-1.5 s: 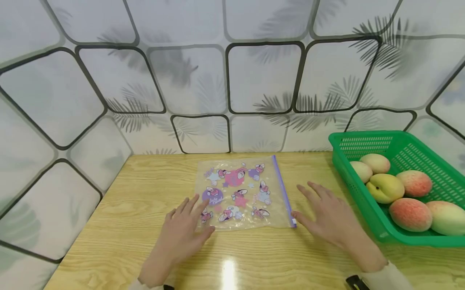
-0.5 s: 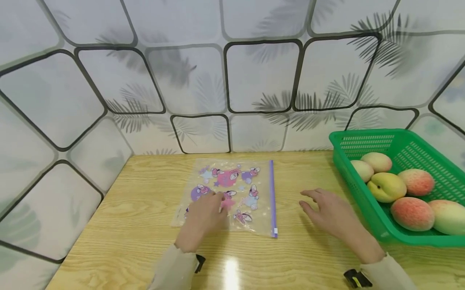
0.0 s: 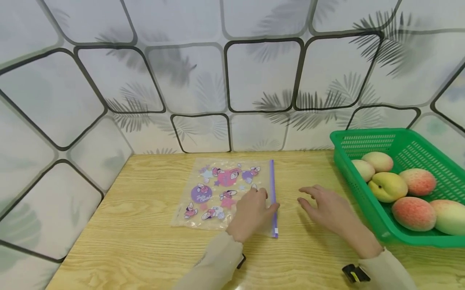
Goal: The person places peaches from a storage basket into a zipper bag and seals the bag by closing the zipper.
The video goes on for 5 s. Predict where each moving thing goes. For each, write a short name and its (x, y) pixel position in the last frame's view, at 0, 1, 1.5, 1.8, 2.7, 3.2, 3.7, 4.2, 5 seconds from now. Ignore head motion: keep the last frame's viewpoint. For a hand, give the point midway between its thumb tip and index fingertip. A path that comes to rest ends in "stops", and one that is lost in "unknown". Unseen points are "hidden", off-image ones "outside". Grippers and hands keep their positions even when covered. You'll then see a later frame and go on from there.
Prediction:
clear zipper bag with purple zip and cartoon print: (228, 195) (230, 192) (237, 196) (245, 198) (252, 195) (253, 196) (247, 197) (245, 198) (242, 199)
left hand: (270, 205) (264, 205) (273, 206) (271, 203) (249, 179) (255, 179) stops
right hand: (298, 196) (294, 193) (283, 183) (288, 182) (290, 191) (285, 182) (326, 169) (359, 159) (376, 181)

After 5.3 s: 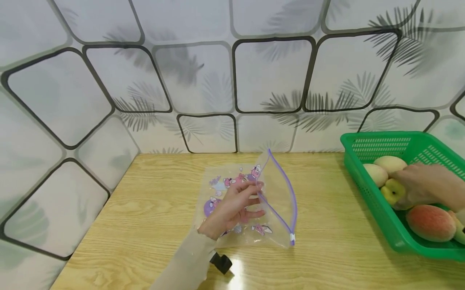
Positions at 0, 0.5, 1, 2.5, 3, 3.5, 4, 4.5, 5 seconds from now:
yellow peach: (398, 192) (398, 186) (394, 174) (370, 162) (344, 168) (314, 181) (297, 188) (297, 202) (278, 202)
right hand: (398, 197) (401, 190) (394, 177) (357, 165) (336, 171) (310, 185) (294, 192) (292, 204) (288, 202)

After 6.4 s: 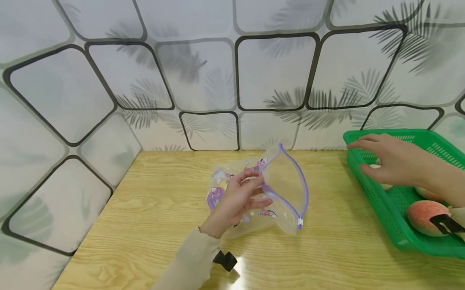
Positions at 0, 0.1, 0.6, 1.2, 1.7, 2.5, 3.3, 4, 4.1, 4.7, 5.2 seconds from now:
pale cream peach with pink blush: (380, 177) (380, 177) (380, 177) (380, 175) (381, 175) (383, 173) (392, 168) (394, 163) (395, 162) (391, 158) (382, 154)
left hand: (262, 177) (263, 176) (269, 178) stops
right hand: (351, 158) (360, 156) (374, 169) (374, 177) (380, 179) (380, 177) (387, 173) (389, 169) (388, 168) (383, 165) (374, 162)

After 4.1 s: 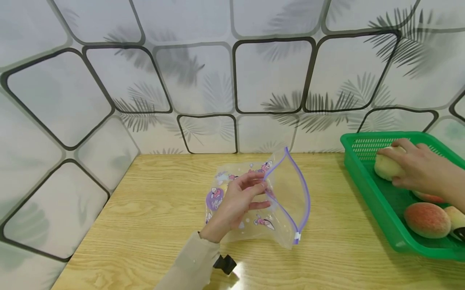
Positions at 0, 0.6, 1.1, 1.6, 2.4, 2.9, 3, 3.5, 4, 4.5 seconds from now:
pale cream peach with pink blush: (390, 164) (386, 159) (378, 156) (363, 157) (318, 178) (296, 195) (295, 197) (294, 201) (240, 207) hidden
left hand: (266, 181) (267, 181) (267, 182) (266, 181) (266, 180) (265, 179) (264, 178) (258, 174) (251, 168) (253, 172)
right hand: (384, 170) (379, 166) (370, 163) (352, 168) (313, 185) (291, 199) (289, 201) (289, 204) (287, 197) (301, 183)

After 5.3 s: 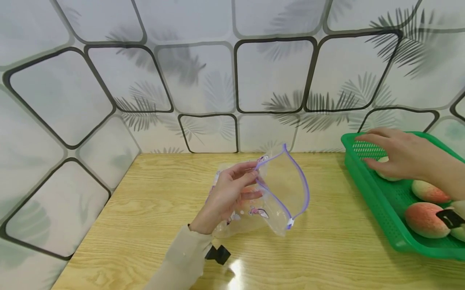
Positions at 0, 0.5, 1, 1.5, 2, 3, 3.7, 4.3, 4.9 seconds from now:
pale cream peach with pink blush: (390, 169) (390, 169) (390, 169) (391, 168) (388, 168) (388, 169) (389, 160) (389, 158) (388, 156)
right hand: (359, 151) (380, 152) (385, 160) (387, 164) (386, 168) (385, 169) (387, 162) (385, 161) (384, 159)

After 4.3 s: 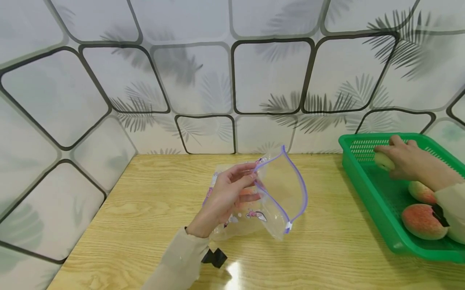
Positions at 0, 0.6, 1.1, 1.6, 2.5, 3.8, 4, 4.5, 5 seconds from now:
pale cream peach with pink blush: (387, 160) (385, 157) (379, 153) (368, 153) (353, 155) (303, 185) (294, 191) (293, 200) (283, 203)
left hand: (256, 170) (256, 170) (256, 171) (256, 171) (257, 169) (256, 171) (255, 171) (250, 168) (247, 167)
right hand: (383, 162) (381, 160) (374, 157) (362, 158) (347, 161) (298, 191) (291, 197) (287, 204) (284, 205)

